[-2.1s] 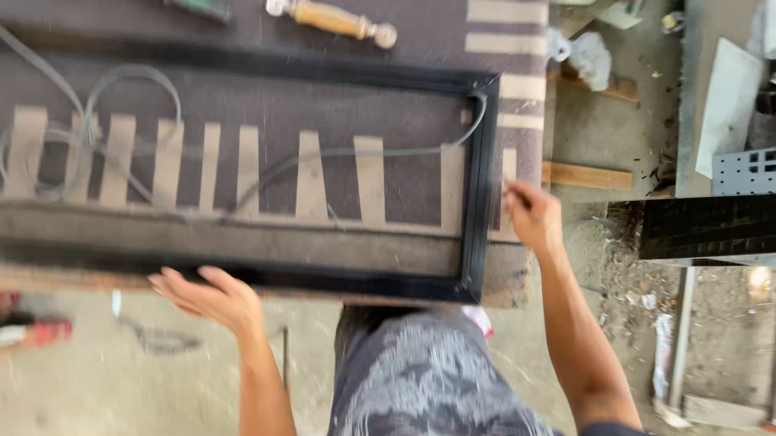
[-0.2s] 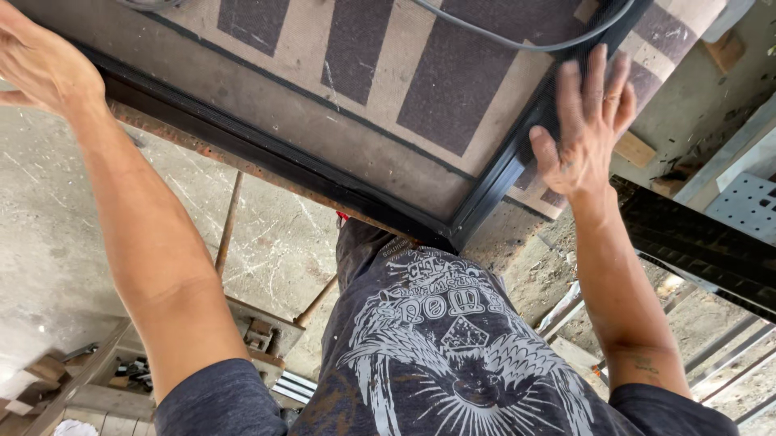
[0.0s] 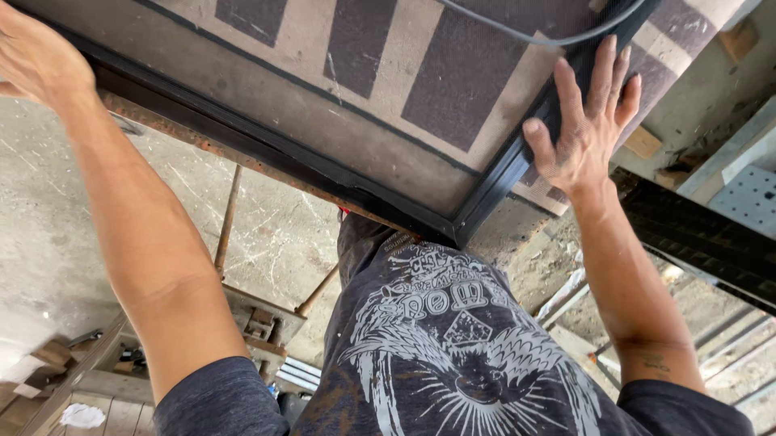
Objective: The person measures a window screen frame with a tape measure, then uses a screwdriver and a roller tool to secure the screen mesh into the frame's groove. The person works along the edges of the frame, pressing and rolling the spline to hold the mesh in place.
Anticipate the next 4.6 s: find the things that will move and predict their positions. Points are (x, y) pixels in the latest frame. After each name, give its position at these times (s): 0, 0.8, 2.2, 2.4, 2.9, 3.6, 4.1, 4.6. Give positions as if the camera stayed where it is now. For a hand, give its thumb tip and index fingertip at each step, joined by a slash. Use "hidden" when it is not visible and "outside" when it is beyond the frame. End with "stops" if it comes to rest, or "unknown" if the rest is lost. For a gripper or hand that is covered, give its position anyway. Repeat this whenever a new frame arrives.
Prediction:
black window screen frame with mesh: (279, 42) (282, 41) outside (253, 34) (273, 38) stops
right hand: (533, 122)/(558, 67) (535, 132)/(553, 82) (545, 195)/(540, 180) (512, 229)/(520, 204) (475, 233)/(484, 230) (471, 233)/(478, 240) stops

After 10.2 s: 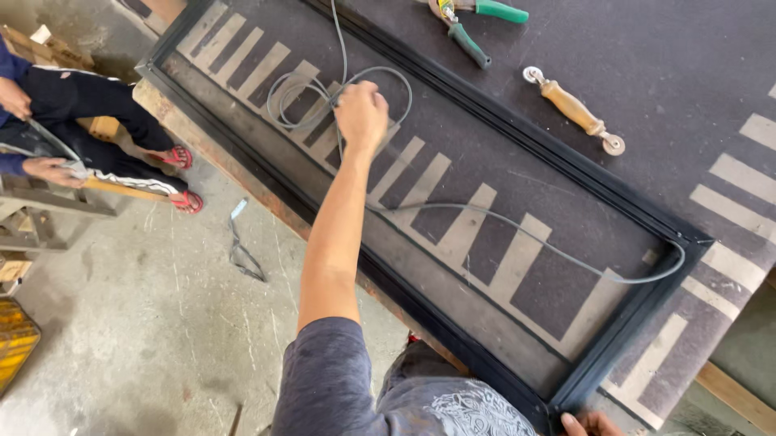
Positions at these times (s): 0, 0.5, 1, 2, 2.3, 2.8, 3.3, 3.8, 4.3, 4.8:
gray rubber spline cord: (339, 109) (334, 97) (318, 75) (429, 182) (434, 185) (445, 221) (434, 212) (425, 206) stops
yellow and gray screwdriver: hidden outside outside (490, 334) (509, 299) stops
left hand: (375, 96)/(372, 89) (325, 10)/(315, 17) outside (466, 307)/(478, 293) (520, 274)/(511, 244) (524, 377)/(533, 373) (512, 376)/(522, 380) (511, 371)/(524, 381) (504, 397)/(527, 384) (503, 399)/(527, 385)

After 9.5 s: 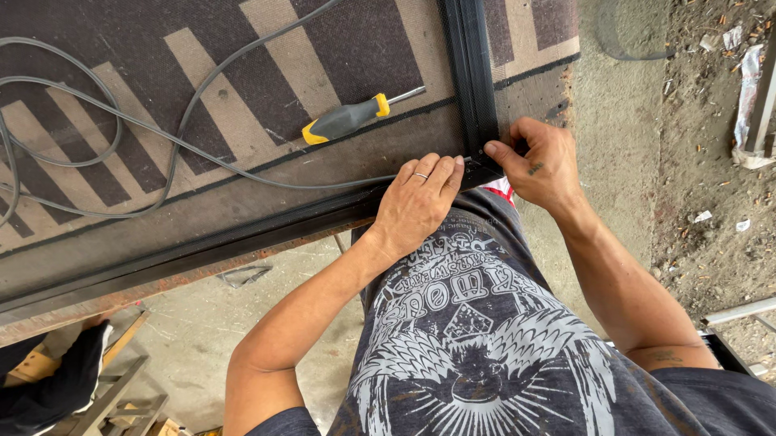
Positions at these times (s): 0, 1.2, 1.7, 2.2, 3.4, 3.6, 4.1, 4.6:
wooden-handled spline roller: hidden hidden hidden outside outside (368, 175) (398, 171) (398, 170)
left hand: (447, 186)/(460, 157) (408, 143)/(410, 126) outside outside (225, 37)/outside (374, 194)/(372, 155) (423, 182)/(434, 136) (420, 177)/(433, 153)

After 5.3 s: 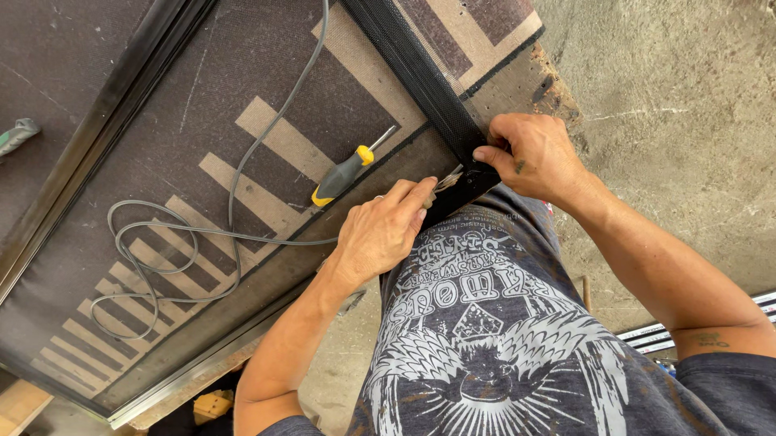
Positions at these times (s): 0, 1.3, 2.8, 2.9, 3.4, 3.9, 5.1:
yellow and gray screwdriver: (347, 172) (347, 172) (347, 172) (347, 172) (347, 172) (347, 172) (410, 207)
wooden-handled spline roller: (398, 212) (372, 225) (417, 203) (417, 199) (410, 187) (423, 202) (287, 148)
left hand: (423, 213)/(430, 178) (406, 217)/(415, 188) (444, 205)/(448, 173) (441, 201)/(443, 168) (434, 185)/(430, 159) (443, 196)/(450, 173) (428, 211)/(423, 187)

